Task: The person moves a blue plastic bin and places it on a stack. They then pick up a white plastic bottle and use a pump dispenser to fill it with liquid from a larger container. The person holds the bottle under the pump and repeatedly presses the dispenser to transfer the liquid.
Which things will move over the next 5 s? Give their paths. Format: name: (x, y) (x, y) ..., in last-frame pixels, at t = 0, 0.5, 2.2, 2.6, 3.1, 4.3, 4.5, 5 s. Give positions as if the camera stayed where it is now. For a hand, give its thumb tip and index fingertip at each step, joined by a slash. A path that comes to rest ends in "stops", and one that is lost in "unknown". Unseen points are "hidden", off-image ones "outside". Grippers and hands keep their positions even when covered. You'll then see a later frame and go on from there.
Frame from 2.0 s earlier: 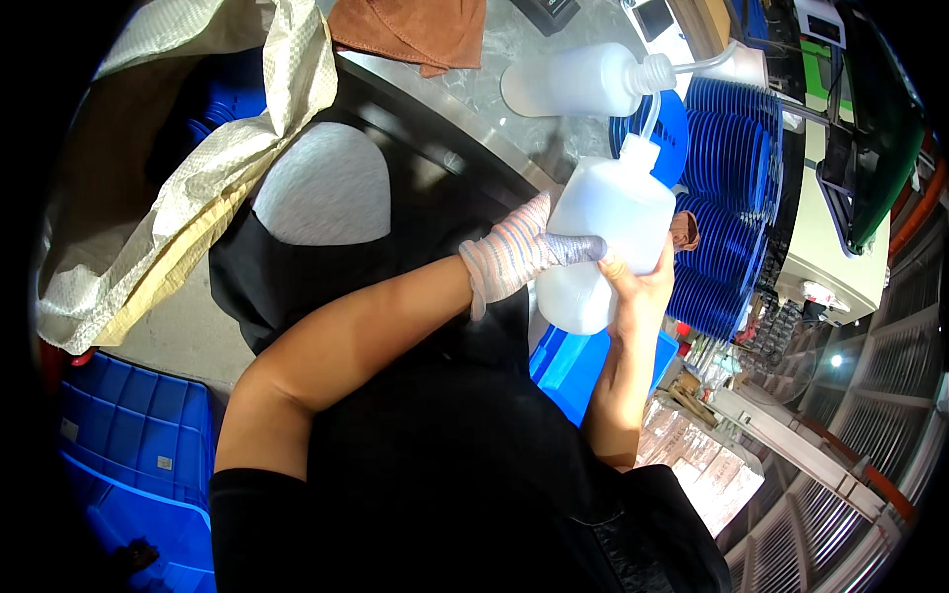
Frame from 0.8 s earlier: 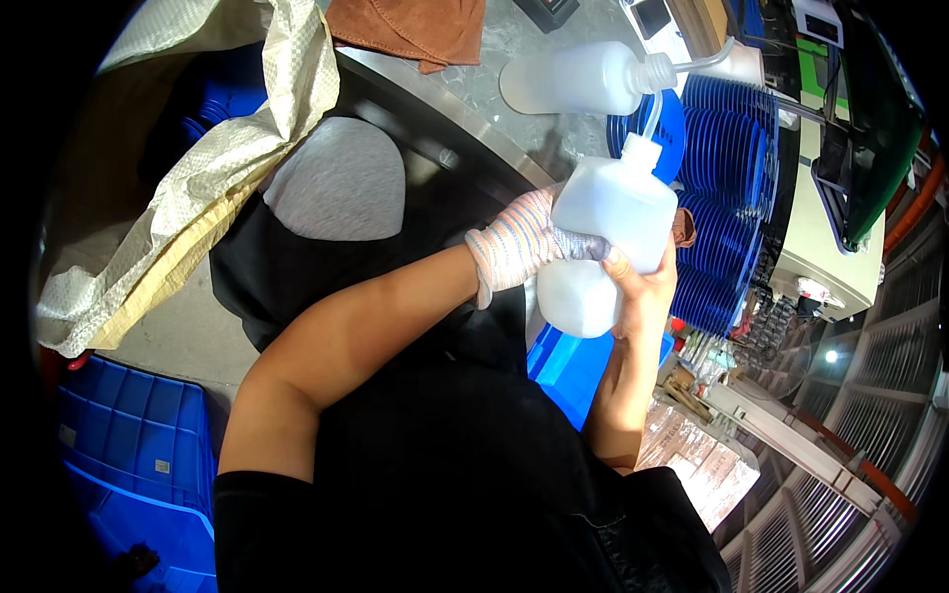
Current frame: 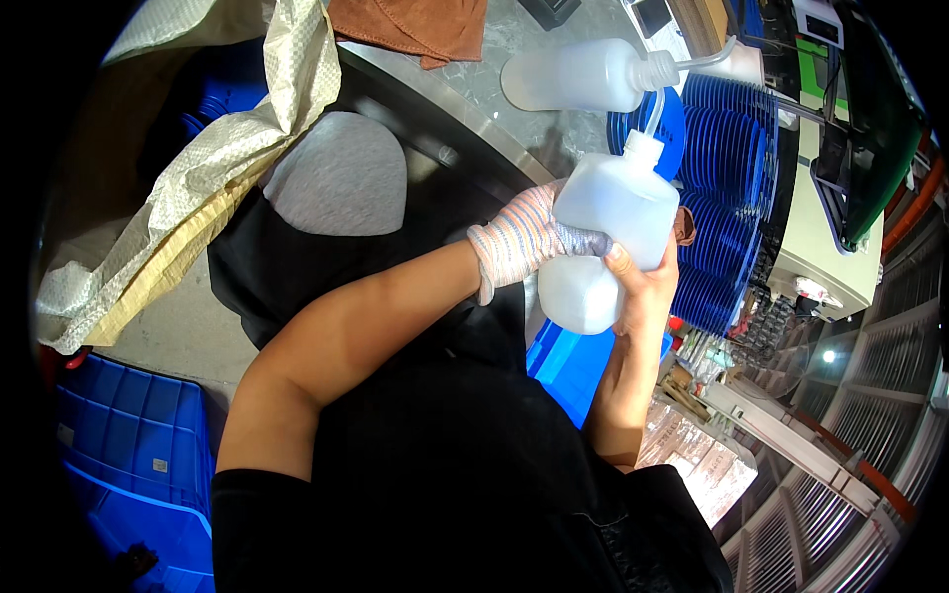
large white squeeze bottle: (609, 237) (609, 237) (609, 237) (609, 235) (597, 236) (556, 193) (559, 199) (570, 206)
left hand: (613, 248)/(612, 201) (613, 246)/(613, 198) (615, 244)/(613, 200) (615, 242)/(612, 199) (600, 246)/(599, 201) (567, 175)/(557, 144) (558, 172)/(552, 141) (555, 163)/(562, 146)
right hand: (607, 243)/(637, 214) (606, 241)/(638, 215) (605, 242)/(640, 212) (608, 239)/(641, 211) (591, 239)/(622, 214) (566, 195)/(591, 157) (565, 206)/(597, 168) (563, 210)/(597, 181)

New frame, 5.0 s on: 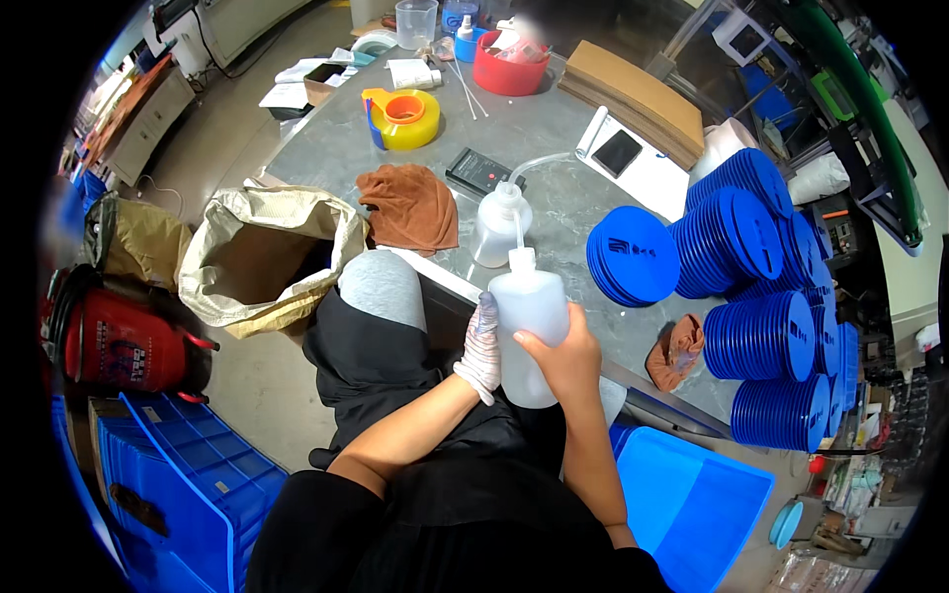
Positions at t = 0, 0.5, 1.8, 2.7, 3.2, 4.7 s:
large white squeeze bottle: (529, 332) (549, 339) (570, 343) (558, 339) stops
left hand: (482, 295)/(525, 290) (518, 301)/(539, 311) (524, 302)/(556, 328) (506, 290)/(546, 316) (516, 298)/(550, 315) (516, 298)/(550, 312)
right hand: (519, 335)/(556, 309) (531, 340)/(570, 318) (538, 342)/(581, 321) stops

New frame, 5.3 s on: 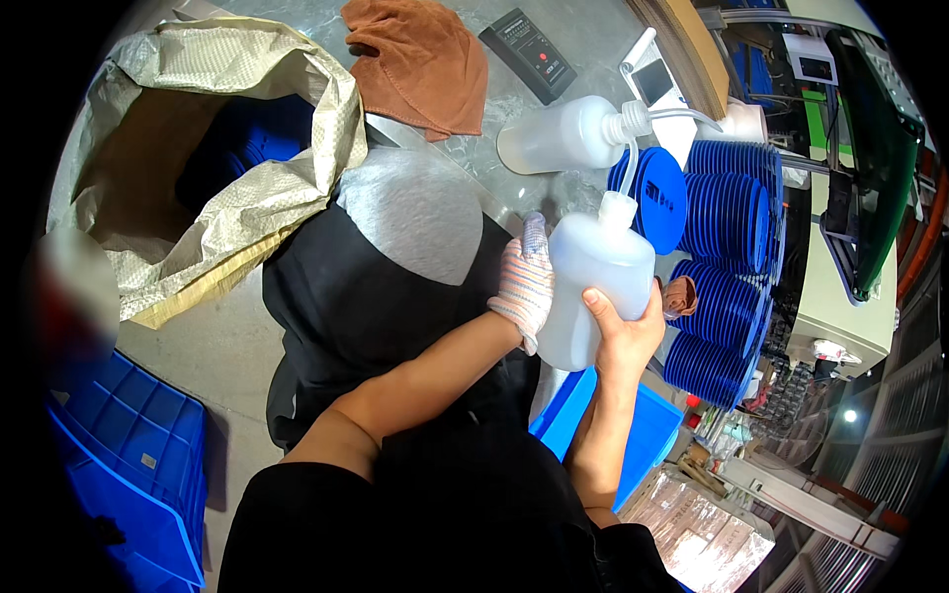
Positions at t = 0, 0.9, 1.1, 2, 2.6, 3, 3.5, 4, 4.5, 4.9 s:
left hand: (535, 217)/(565, 240) (533, 215)/(567, 240) (532, 215)/(566, 239) (531, 213)/(565, 236) (530, 211)/(560, 235) (530, 210)/(561, 234) (530, 212)/(561, 234) (535, 213)/(565, 238) (585, 293)/(583, 243) (583, 292)/(580, 250)

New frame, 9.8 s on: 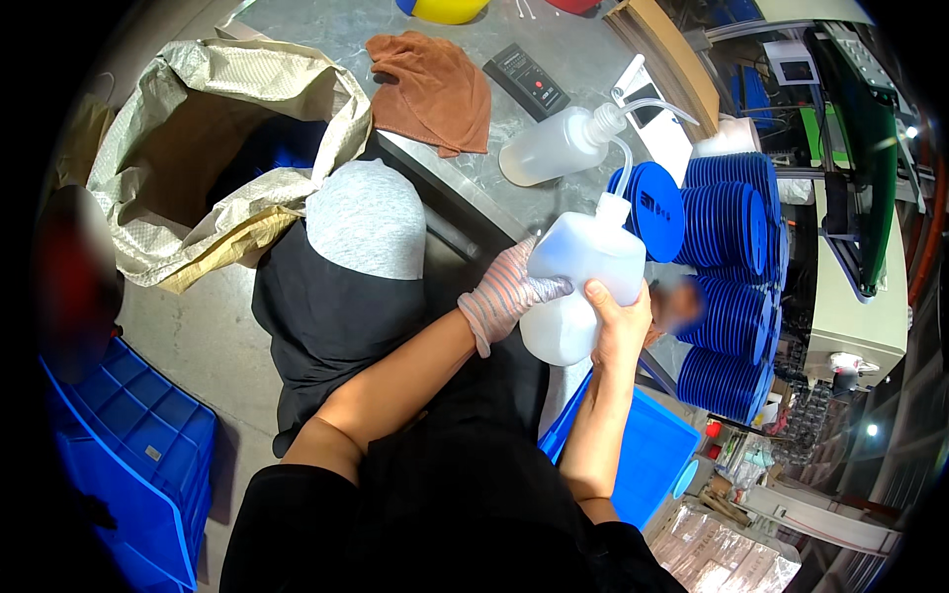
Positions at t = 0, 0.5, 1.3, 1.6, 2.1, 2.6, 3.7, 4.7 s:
large white squeeze bottle: (583, 283) (583, 284) (582, 283) (582, 284) (578, 281) (583, 44) outside outside
left hand: (577, 286)/(571, 248) (576, 287)/(575, 249) (574, 288)/(573, 244) (574, 289)/(571, 248) (571, 295)/(554, 254) (567, 96)/(529, 34) outside outside
right hand: (586, 279)/(610, 261) (586, 281)/(609, 261) (587, 280)/(607, 260) (586, 283)/(608, 258) (587, 294)/(599, 247) (617, 126)/(701, 90) outside outside

